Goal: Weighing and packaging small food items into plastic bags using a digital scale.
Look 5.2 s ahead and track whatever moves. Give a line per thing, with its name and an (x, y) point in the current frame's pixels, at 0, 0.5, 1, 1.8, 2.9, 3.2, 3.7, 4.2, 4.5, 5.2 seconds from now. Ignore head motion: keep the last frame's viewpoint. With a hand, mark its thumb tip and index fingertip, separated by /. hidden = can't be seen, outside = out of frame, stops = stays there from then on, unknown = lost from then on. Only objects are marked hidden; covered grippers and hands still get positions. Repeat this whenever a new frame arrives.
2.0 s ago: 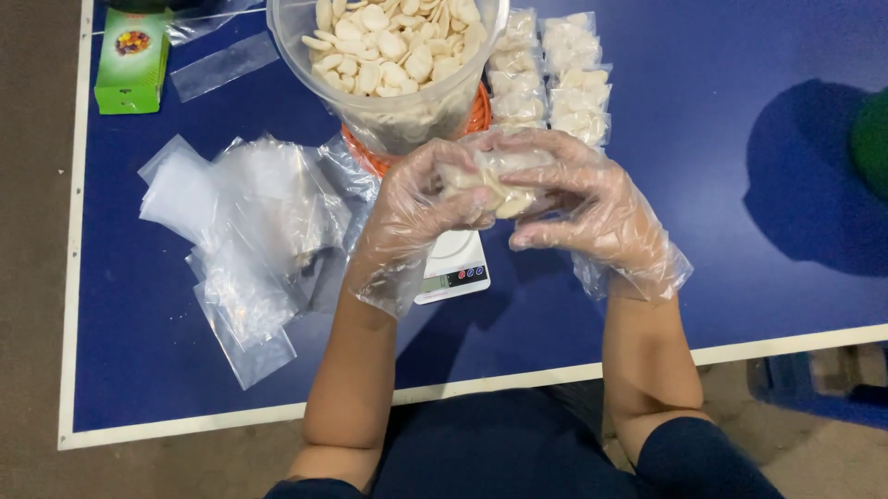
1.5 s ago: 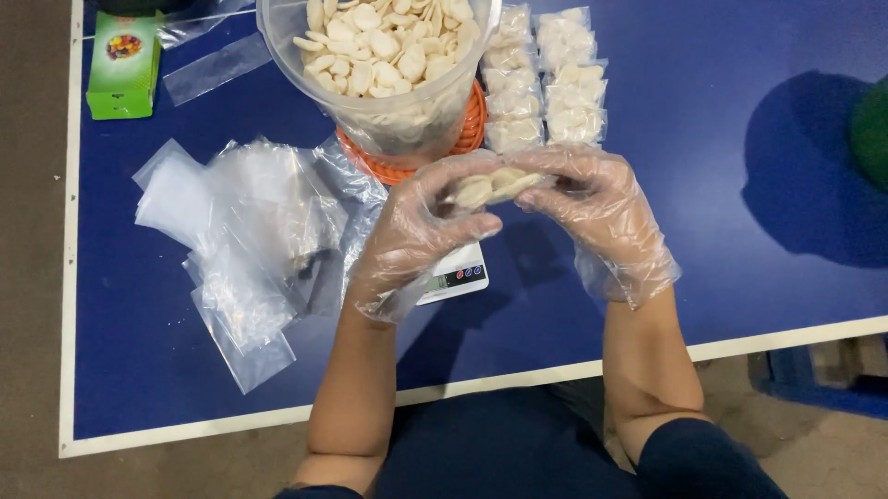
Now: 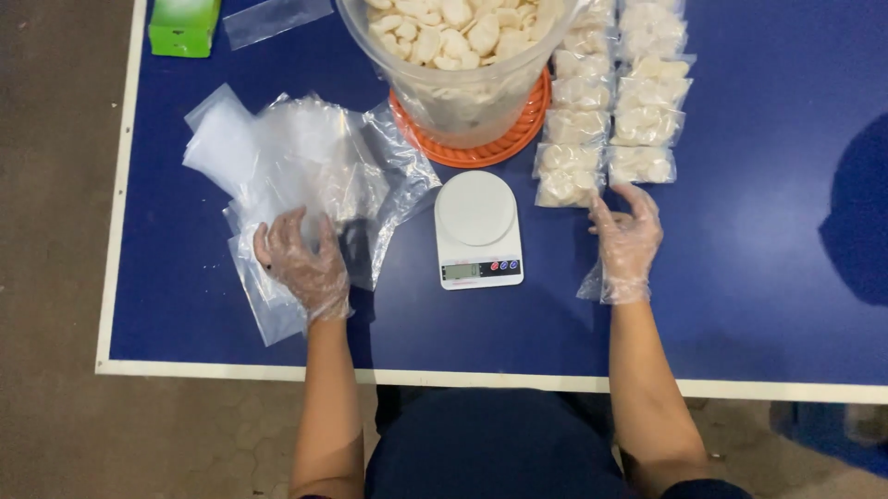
clear plastic bag: hidden hidden hidden (325, 131) (459, 238) (501, 248) (531, 234) (521, 193) (545, 196) (540, 260)
empty clear plastic bag: hidden hidden hidden hidden hidden (457, 319) (457, 319) (457, 319) (452, 317) (374, 296)
left hand: (323, 214)/(304, 210) (315, 217)/(287, 205) (382, 146)/(337, 121) (341, 114)/(329, 117) (396, 207)/(445, 189) (475, 194)/(509, 161) (415, 228)/(412, 220) (378, 246)/(363, 231) (424, 291)/(408, 277) (371, 225)/(356, 205)
right hand: (594, 197)/(614, 185) (614, 202)/(614, 200) (612, 201)/(611, 202) (609, 201)/(604, 208) (477, 212)/(474, 210) (516, 193)/(513, 194) (606, 152)/(600, 174) (615, 139)/(599, 153) (631, 154)/(621, 171) (557, 197)/(560, 194)

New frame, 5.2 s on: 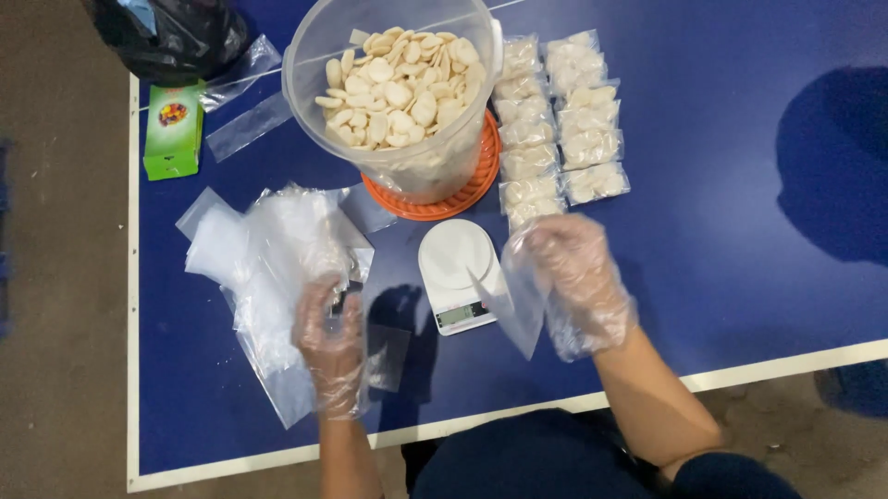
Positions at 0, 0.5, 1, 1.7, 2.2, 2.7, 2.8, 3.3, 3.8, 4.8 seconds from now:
clear plastic bag: (513, 291) (469, 312) (465, 279) (485, 319) (479, 337) (484, 288) (449, 273) (381, 277) (368, 268) (352, 276)
empty clear plastic bag: (375, 356) (350, 348) stops
left hand: (358, 292)/(341, 276) (457, 272)/(460, 282) (440, 217)/(462, 198) (475, 276)/(506, 245) (457, 285)/(487, 225) (430, 228)/(453, 188) (412, 249)/(426, 187) (333, 248)/(367, 208) (334, 226)/(362, 203) (308, 234)/(327, 211)
right hand: (513, 232)/(517, 228) (468, 269)/(464, 274) (519, 199)/(505, 216) (533, 334)/(491, 308) (522, 317)/(462, 297) (517, 311)/(451, 255) (483, 274)/(437, 199) (456, 251)/(436, 221) (403, 284)/(382, 253) (369, 297)/(364, 289)

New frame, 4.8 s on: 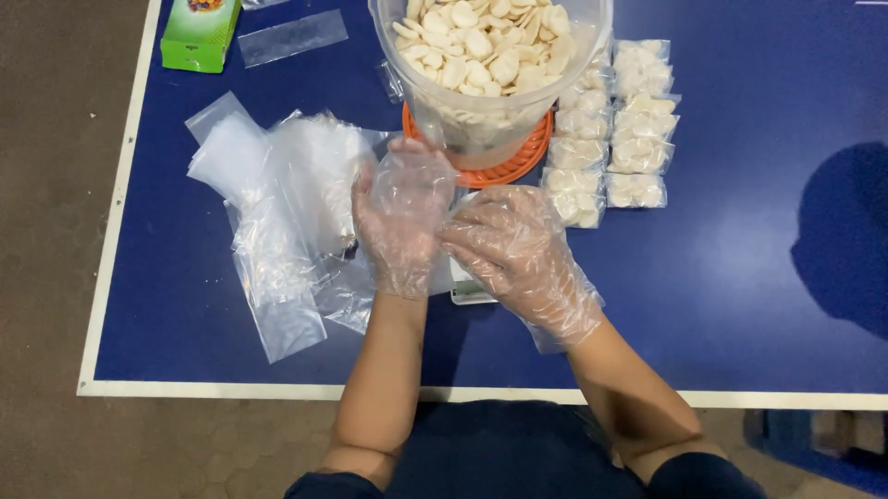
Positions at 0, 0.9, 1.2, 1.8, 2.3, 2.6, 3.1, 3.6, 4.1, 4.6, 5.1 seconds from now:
clear plastic bag: (413, 215) (401, 247) (403, 249) (401, 252) (409, 251) (399, 247) (377, 233) (368, 233) (368, 248) (399, 252) (397, 250)
left hand: (369, 162)/(392, 143) (374, 203)/(402, 194) (377, 202)/(417, 189) (377, 204)/(415, 190) (387, 205)/(410, 191) (382, 204)/(403, 189) (349, 187)/(364, 177) (338, 188)/(345, 182) (343, 205)/(350, 205) (379, 205)/(401, 196) (377, 209)/(406, 194)
right hand: (442, 238)/(437, 229) (509, 73)/(486, 52) (486, 40)/(489, 35) (484, 82)/(488, 67) (437, 225)/(439, 224) (426, 215)/(422, 208) (378, 289)/(362, 298) (366, 305)/(365, 299) (399, 281)/(391, 271) (498, 120)/(490, 112) (447, 27)/(453, 33)

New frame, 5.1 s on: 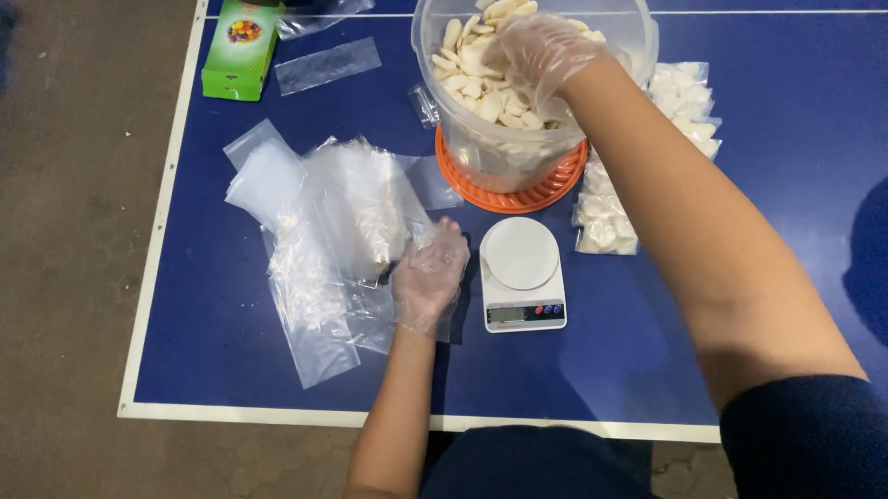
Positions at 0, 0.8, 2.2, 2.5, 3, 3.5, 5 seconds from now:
round white cracker: hidden (466, 222) (425, 241) (428, 239) stops
right hand: (492, 60)/(497, 66) (473, 224)/(468, 215) (533, 69)/(509, 29) (534, 90)/(515, 77) (536, 57)/(537, 57) (534, 157)/(542, 147) (510, 97)/(480, 81)

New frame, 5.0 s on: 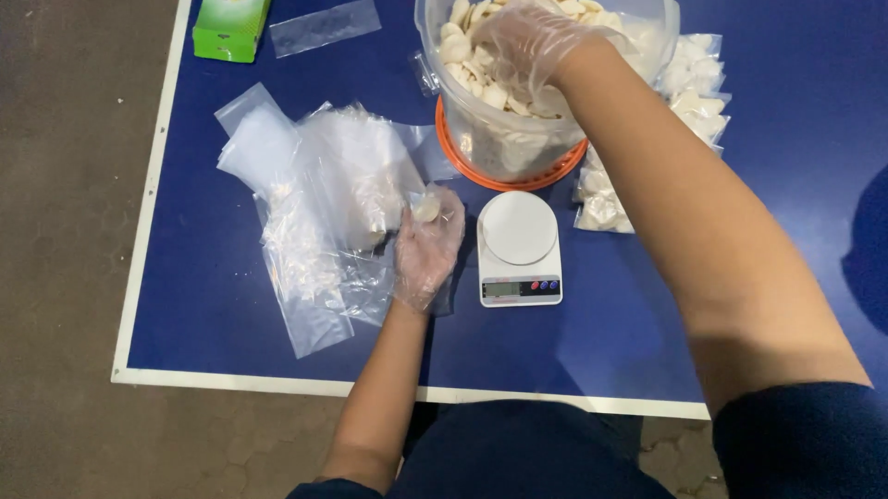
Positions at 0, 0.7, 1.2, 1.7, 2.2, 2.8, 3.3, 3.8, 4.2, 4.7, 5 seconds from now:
round white cracker: hidden hidden (478, 209) (446, 226) (437, 224) (429, 223) (431, 222) (431, 225) (434, 227) hidden hidden
round white cracker: hidden hidden hidden hidden hidden hidden hidden (607, 123) (462, 236) (438, 222) (437, 220)
right hand: (508, 67)/(479, 50) (523, 44)/(511, 22) (473, 206)/(475, 201) (452, 225)/(449, 224) (442, 230)/(438, 219) (575, 38)/outside (571, 34)/(582, 13) (598, 134)/(617, 121) (471, 243)/(476, 237) (491, 128)/(494, 118) (467, 53)/(444, 21)

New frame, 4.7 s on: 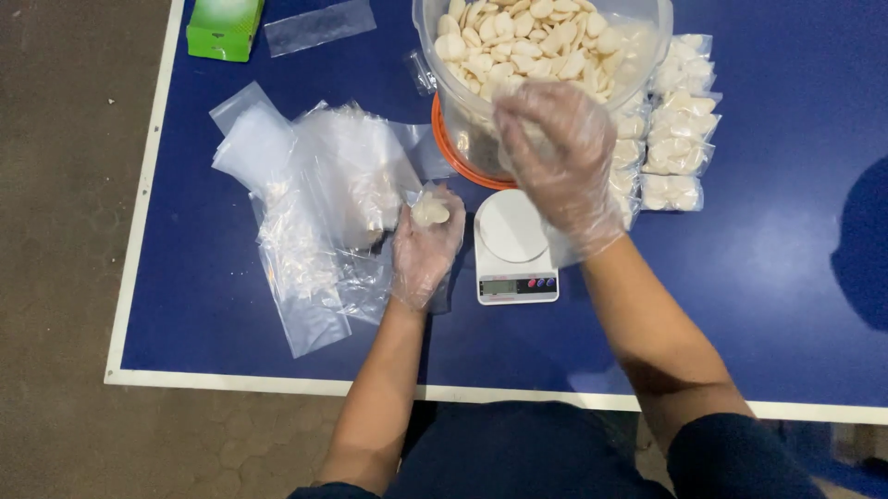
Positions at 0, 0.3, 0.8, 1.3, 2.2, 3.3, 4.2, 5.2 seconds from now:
round white cracker: hidden hidden hidden (507, 20) (440, 223) (443, 222) (439, 221) (434, 220)
round white cracker: hidden hidden hidden hidden hidden hidden (495, 112) (446, 233)
right hand: (495, 114)/(498, 104) (470, 41)/(446, 9) (485, 60)/(480, 74) (478, 13)/(489, 10) (497, 94)/(496, 86) (535, 18)/outside (502, 118)/(515, 107) (501, 7)/outside

